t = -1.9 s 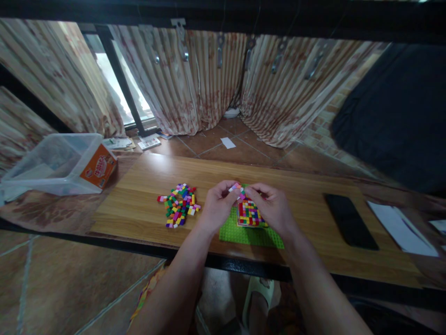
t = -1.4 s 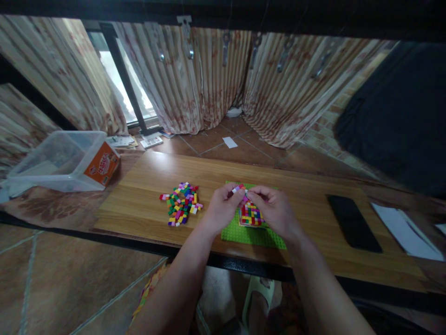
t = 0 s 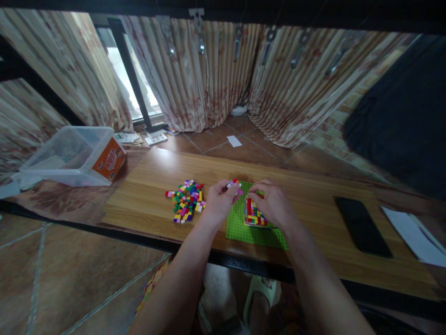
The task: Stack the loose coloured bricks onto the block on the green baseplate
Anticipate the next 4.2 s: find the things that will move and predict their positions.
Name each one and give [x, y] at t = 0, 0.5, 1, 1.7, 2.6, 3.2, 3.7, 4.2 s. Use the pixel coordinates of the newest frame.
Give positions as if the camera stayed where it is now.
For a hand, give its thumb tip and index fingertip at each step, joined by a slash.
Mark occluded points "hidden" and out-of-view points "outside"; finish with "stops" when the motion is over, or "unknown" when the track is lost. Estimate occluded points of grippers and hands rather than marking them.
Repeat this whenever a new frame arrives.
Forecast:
handful of pink, white and red bricks: [236, 186] [238, 188] [252, 190] [255, 193] [244, 188] [245, 189] [252, 194] [257, 197]
small red brick: [235, 181] [237, 183] [254, 187] [257, 189] [247, 184] [248, 186] [254, 190] [258, 191]
left hand: [243, 184]/[241, 192] [244, 186]/[242, 193] [259, 189]/[256, 195] [263, 192]/[258, 197] [252, 187]/[248, 192] [253, 189]/[249, 194] [258, 193]/[255, 197] [260, 195]/[258, 196]
right hand: [250, 192]/[248, 196] [251, 193]/[248, 193] [260, 185]/[256, 190] [270, 191]/[267, 192] [262, 196]/[263, 195] [259, 198]/[259, 195] [269, 186]/[264, 188] [257, 195]/[255, 197]

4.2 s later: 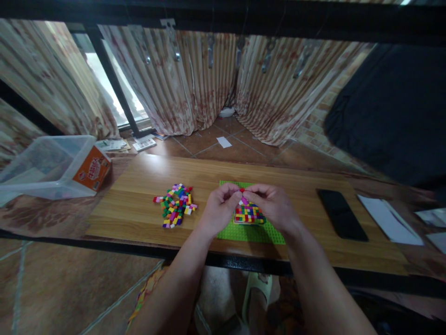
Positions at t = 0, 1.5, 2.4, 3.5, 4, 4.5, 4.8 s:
handful of pink, white and red bricks: [242, 196] [232, 197] [239, 199] [230, 195] [230, 197] [231, 194] [232, 192]
left hand: [245, 194]/[243, 195] [234, 191]/[234, 194] [240, 195]/[240, 198] [231, 189]/[230, 193] [231, 190]/[230, 193] [231, 189]/[230, 191] [234, 188]/[231, 186]
right hand: [242, 194]/[241, 196] [246, 196]/[247, 193] [251, 186]/[249, 188] [245, 195]/[245, 197] [242, 195]/[245, 192] [242, 195]/[242, 193] [241, 191]/[240, 189]

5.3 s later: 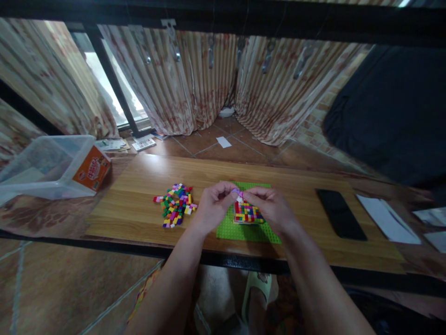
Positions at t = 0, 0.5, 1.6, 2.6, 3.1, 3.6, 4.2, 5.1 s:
handful of pink, white and red bricks: [238, 195] [224, 189] [228, 192] hidden hidden hidden hidden hidden
small purple brick: [235, 192] [221, 185] [225, 189] [245, 194] [239, 194] [238, 195] [236, 196] hidden
small white brick: [240, 199] [226, 191] [230, 195] [243, 201] [232, 209] [232, 212] [231, 208] [245, 195]
left hand: [241, 193]/[239, 195] [226, 186]/[224, 187] [231, 191]/[229, 190] [240, 198]/[234, 184] [228, 207]/[236, 201] [230, 209]/[241, 203] [230, 210]/[244, 204] [245, 197]/[245, 193]
right hand: [241, 193]/[240, 198] [241, 195]/[239, 195] [238, 195]/[238, 191] [249, 190]/[246, 192] [243, 196]/[239, 197] [239, 196]/[239, 195] [237, 197]/[240, 194] [248, 197]/[245, 198]

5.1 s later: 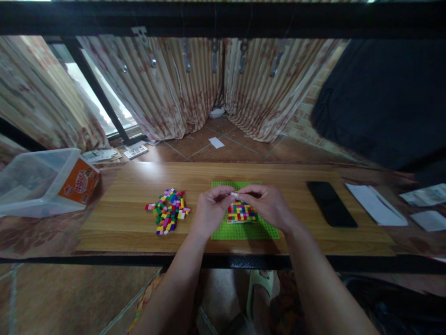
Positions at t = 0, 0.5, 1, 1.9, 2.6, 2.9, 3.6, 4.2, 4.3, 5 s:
handful of green, purple, yellow and white bricks: hidden hidden hidden hidden [181, 216] [184, 213] [185, 203] [198, 193] [199, 193] [215, 192]
left hand: [235, 197]/[235, 193] [227, 196]/[230, 192] [234, 196]/[234, 191] [215, 183]/[216, 181] [135, 184]/[135, 184] [130, 187]/[131, 186] [151, 183]/[153, 187] [195, 188]/[204, 188] [197, 188]/[205, 188] [218, 192]/[215, 197]
right hand: [238, 196]/[236, 198] [241, 197]/[240, 198] [238, 198]/[239, 190] [258, 177]/[258, 176] [184, 221]/[179, 215] [181, 219]/[181, 214] [184, 207]/[185, 203] [199, 199]/[198, 199] [201, 198]/[199, 198] [218, 192]/[217, 192]

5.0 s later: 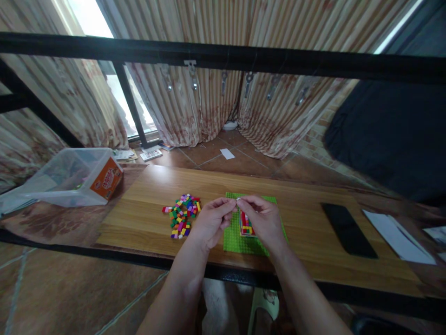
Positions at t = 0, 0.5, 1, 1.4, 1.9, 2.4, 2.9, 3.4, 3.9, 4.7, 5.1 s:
handful of green, purple, yellow and white bricks: [235, 202] [226, 205] [225, 205] hidden hidden hidden hidden hidden [227, 203] stops
left hand: [240, 203]/[235, 207] [245, 202]/[242, 208] [246, 200]/[240, 206] [247, 200]/[241, 206] [248, 203]/[243, 208] [259, 207]/[254, 212] [245, 200]/[243, 198] [235, 213]/[236, 197] [235, 212]/[237, 199] stops
right hand: [238, 202]/[235, 202] [254, 200]/[252, 201] [265, 210]/[263, 212] [260, 210]/[260, 210] [259, 211]/[261, 208] [258, 207]/[253, 204] [273, 209]/[270, 209] [265, 211]/[262, 212] stops

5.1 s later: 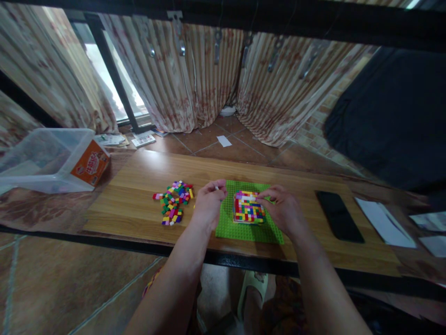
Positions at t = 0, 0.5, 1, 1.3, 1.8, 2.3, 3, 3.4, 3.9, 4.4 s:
handful of green, purple, yellow and white bricks: [217, 189] [224, 195] [239, 192] [246, 189] [247, 190] [243, 190] [240, 189] [240, 189] [244, 193] [252, 195]
left hand: [228, 195]/[227, 184] [230, 189]/[227, 183] [239, 185]/[238, 180] [247, 193]/[246, 187] [251, 193]/[249, 193] [248, 191]/[245, 192] [245, 190]/[242, 193] [244, 192]/[242, 194] [247, 195]/[246, 195] [256, 198]/[253, 198]
right hand: [258, 198]/[256, 200] [258, 198]/[256, 201] [235, 196]/[235, 197] [250, 188]/[246, 185] [250, 192]/[249, 194] [264, 191]/[264, 191] [258, 199]/[261, 199] [257, 200]/[259, 194] [259, 197]/[262, 189] [255, 194]/[254, 197]

